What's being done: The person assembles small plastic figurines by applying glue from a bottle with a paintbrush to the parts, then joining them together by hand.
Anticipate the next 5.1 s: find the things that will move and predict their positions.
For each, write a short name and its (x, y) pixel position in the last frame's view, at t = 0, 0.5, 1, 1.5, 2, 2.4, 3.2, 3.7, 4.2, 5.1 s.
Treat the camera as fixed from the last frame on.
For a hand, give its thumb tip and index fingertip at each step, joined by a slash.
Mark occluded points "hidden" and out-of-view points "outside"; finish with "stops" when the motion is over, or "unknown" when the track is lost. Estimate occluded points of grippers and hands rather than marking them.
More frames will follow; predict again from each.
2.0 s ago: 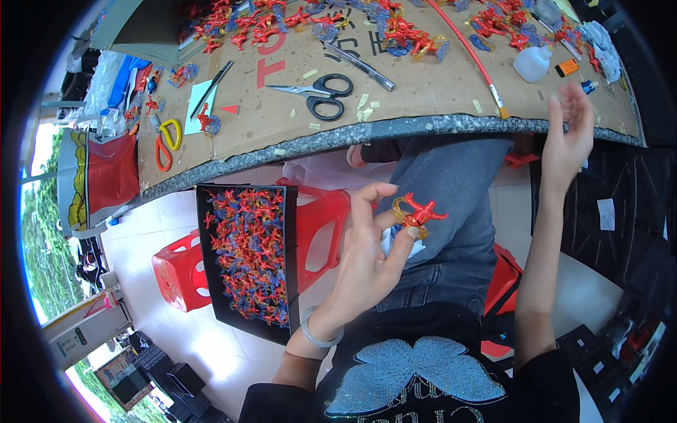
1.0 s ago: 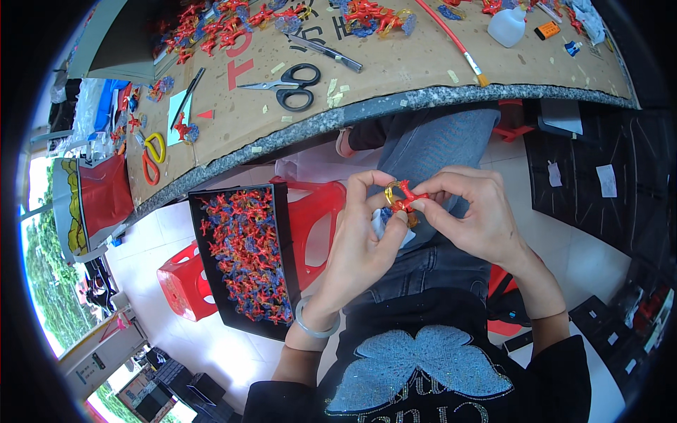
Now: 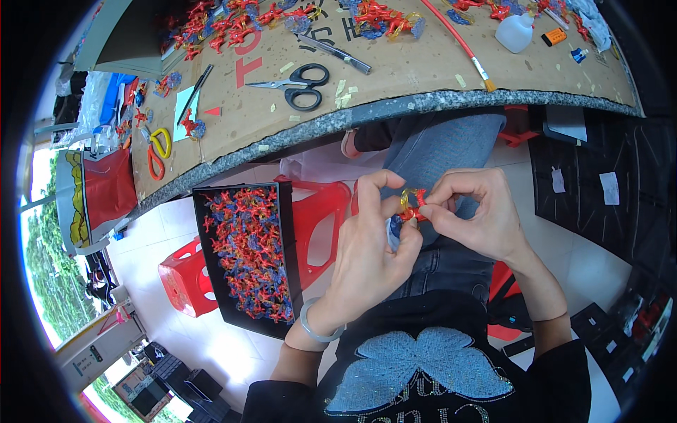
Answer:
red figurine with yellow swirl and blue base: (409, 207) (409, 206) (408, 203) (404, 201) (404, 201) (404, 201) (404, 201) (403, 201) (404, 201) (407, 190)
crumpled white tissue: (392, 233) (392, 232) (392, 229) (388, 224) (388, 224) (389, 223) (388, 223) (388, 223) (388, 223) (387, 216)
left hand: (408, 224)/(392, 181) (407, 223)/(390, 180) (406, 220)/(391, 181) (405, 216)/(389, 182) (406, 216)/(389, 182) (405, 216)/(389, 182) (405, 217)/(389, 183) (404, 216)/(388, 182) (405, 216)/(389, 182) (409, 208)/(385, 164)
right hand: (433, 215)/(432, 210) (429, 216)/(429, 212) (427, 212)/(432, 206) (423, 208)/(429, 205) (423, 208)/(429, 205) (425, 211)/(428, 207) (425, 211)/(428, 207) (425, 211)/(428, 206) (424, 209)/(429, 207) (426, 183)/(423, 180)

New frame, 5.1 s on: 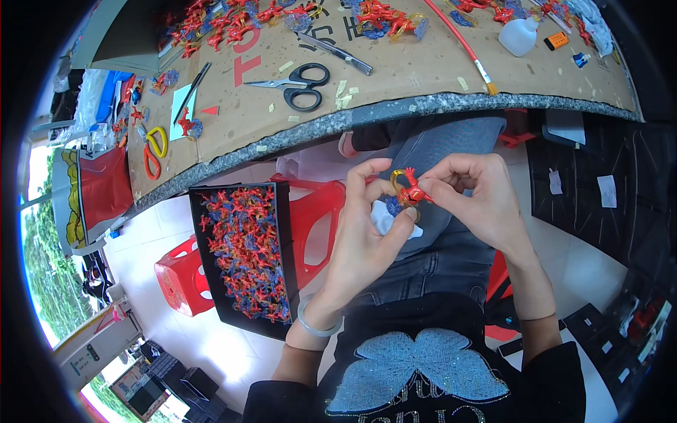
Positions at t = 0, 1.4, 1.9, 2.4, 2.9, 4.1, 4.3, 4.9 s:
red figurine with yellow swirl and blue base: (407, 194) (403, 186) (398, 189) (395, 190) (395, 190) (412, 215) (404, 201) (407, 195)
crumpled white tissue: (387, 219) (374, 209) (372, 212) (368, 215) (369, 214) (381, 238) (377, 225) (378, 217)
left hand: (409, 211)/(385, 167) (398, 199)/(369, 153) (400, 202)/(367, 158) (397, 203)/(361, 163) (398, 201)/(359, 167) (408, 224)/(384, 197) (405, 211)/(378, 175) (394, 210)/(380, 173)
right hand: (427, 187)/(423, 183) (423, 195)/(417, 180) (419, 194)/(418, 180) (418, 197)/(417, 181) (419, 196)/(418, 180) (439, 216)/(436, 203) (430, 208)/(431, 197) (422, 188)/(427, 192)

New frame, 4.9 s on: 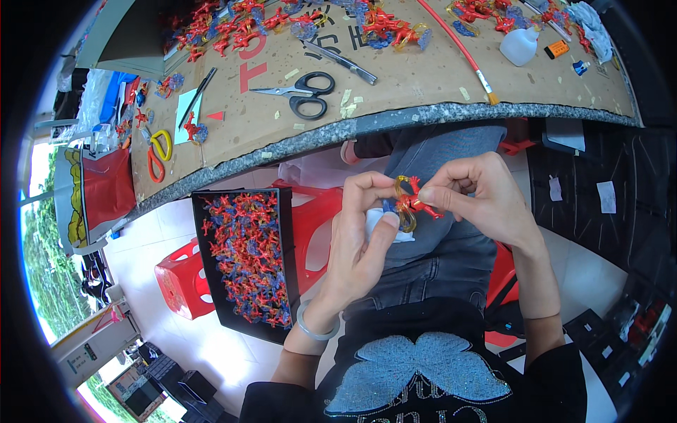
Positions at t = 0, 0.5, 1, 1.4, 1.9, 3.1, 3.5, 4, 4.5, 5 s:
red figurine with yellow swirl and blue base: (409, 203) (415, 203) (416, 204) (413, 204) (416, 205) (388, 196) (389, 193) (248, 149) (204, 133) (208, 133)
crumpled white tissue: (381, 224) (377, 226) (386, 235) (390, 240) (395, 247) (365, 223) (342, 219) (324, 220) (313, 209) (348, 216)
left hand: (396, 217)/(383, 181) (406, 224)/(396, 193) (418, 228)/(400, 204) (404, 216)/(404, 207) (405, 217)/(406, 213) (392, 210)/(367, 174) (380, 200)/(359, 170) (339, 207)/(303, 180) (321, 200)/(302, 179) (347, 209)/(349, 187)
right hand: (424, 196)/(428, 200) (425, 187)/(432, 204) (427, 181)/(438, 202) (429, 193)/(428, 194) (428, 193)/(432, 200) (407, 199)/(404, 182) (410, 202)/(410, 185) (263, 140)/(261, 133) (209, 132)/(215, 119) outside

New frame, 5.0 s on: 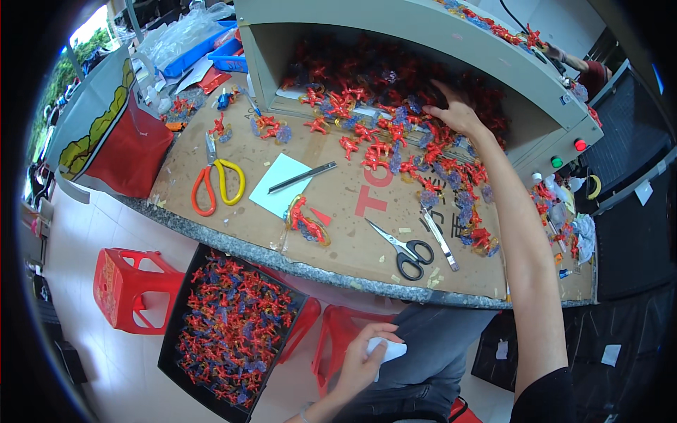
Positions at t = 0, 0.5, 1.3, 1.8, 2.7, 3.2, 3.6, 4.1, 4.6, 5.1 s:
red figurine with yellow swirl and blue base: hidden (464, 107) (442, 357) (445, 359) (439, 367) (440, 363) (439, 359) stops
white plastic glue bottle: (538, 268) (538, 268) (538, 268) (538, 268) (538, 268) (538, 268) (536, 258) (501, 346) (496, 363) (491, 372)
crumpled white tissue: (385, 350) (393, 348) (426, 374) (427, 381) (426, 387) (431, 384) (432, 384) (427, 372) (426, 372) (422, 368)
left hand: (386, 345)/(393, 329) (398, 345)/(398, 325) (446, 363)/(444, 356) (449, 365)/(448, 358) (445, 372)/(443, 351) (445, 370)/(443, 346) (443, 366)/(441, 340) (446, 362)/(438, 336) (445, 366)/(442, 340) (449, 369)/(444, 341)
right hand: (431, 104)/(438, 84) (443, 111)/(457, 101) (462, 352)/(459, 349) (465, 348)/(457, 348) (454, 356)/(449, 353) (506, 316)/(510, 305) (529, 250)/(544, 242) (496, 353)/(503, 325) (487, 372)/(487, 357) (471, 382)/(483, 361)

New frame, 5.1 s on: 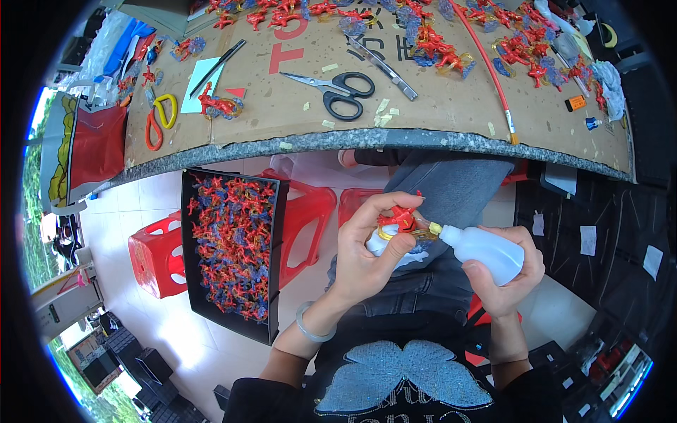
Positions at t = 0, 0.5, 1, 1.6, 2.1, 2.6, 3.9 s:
red figurine with yellow swirl and blue base: (404, 223) (403, 225) (402, 224) (401, 222) (415, 229) (433, 237) (413, 245)
white plastic glue bottle: (487, 253) (479, 261) (473, 268) (545, 174) (552, 101) stops
crumpled white tissue: (381, 243) (381, 244) (386, 251) (392, 258) (397, 256) (404, 261) (385, 267)
right hand: (464, 268)/(483, 233) (457, 272)/(481, 236) (448, 276)/(477, 240) (545, 183)/(543, 149) (553, 109)/(570, 98) (461, 241)/(467, 222) (437, 247)/(441, 236)

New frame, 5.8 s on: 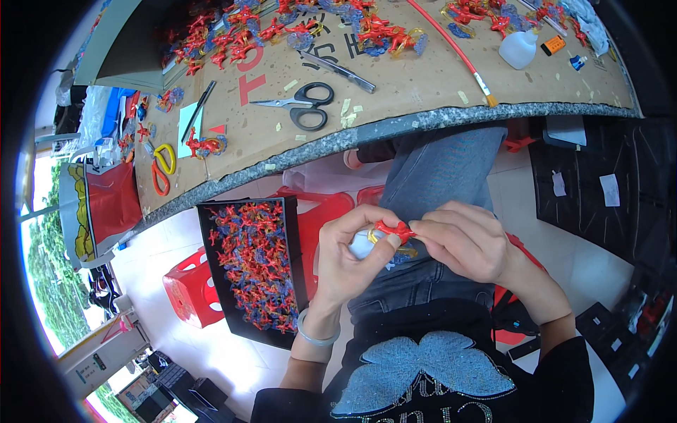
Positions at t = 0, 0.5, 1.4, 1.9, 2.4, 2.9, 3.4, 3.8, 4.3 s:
red figurine with yellow swirl and blue base: (395, 236) (397, 238) (394, 235) (394, 232) (400, 229) (379, 226) (341, 262) (329, 279) (396, 212)
crumpled white tissue: (362, 244) (365, 248) (361, 246) (374, 260) (387, 267) (380, 275) (388, 301) (388, 311) (388, 238)
left hand: (395, 235)/(395, 223) (398, 242)/(398, 229) (396, 242)/(396, 228) (392, 231)/(394, 221) (384, 221)/(404, 208) (364, 232)/(412, 199) (333, 244)/(410, 195) (329, 246)/(406, 219) (399, 218)/(367, 185)
right hand: (429, 238)/(423, 224) (434, 249)/(429, 227) (425, 242)/(424, 226) (420, 231)/(416, 214) (426, 214)/(409, 190) (430, 202)/(420, 173) (425, 201)/(414, 176) (420, 202)/(409, 180) (432, 193)/(425, 177)

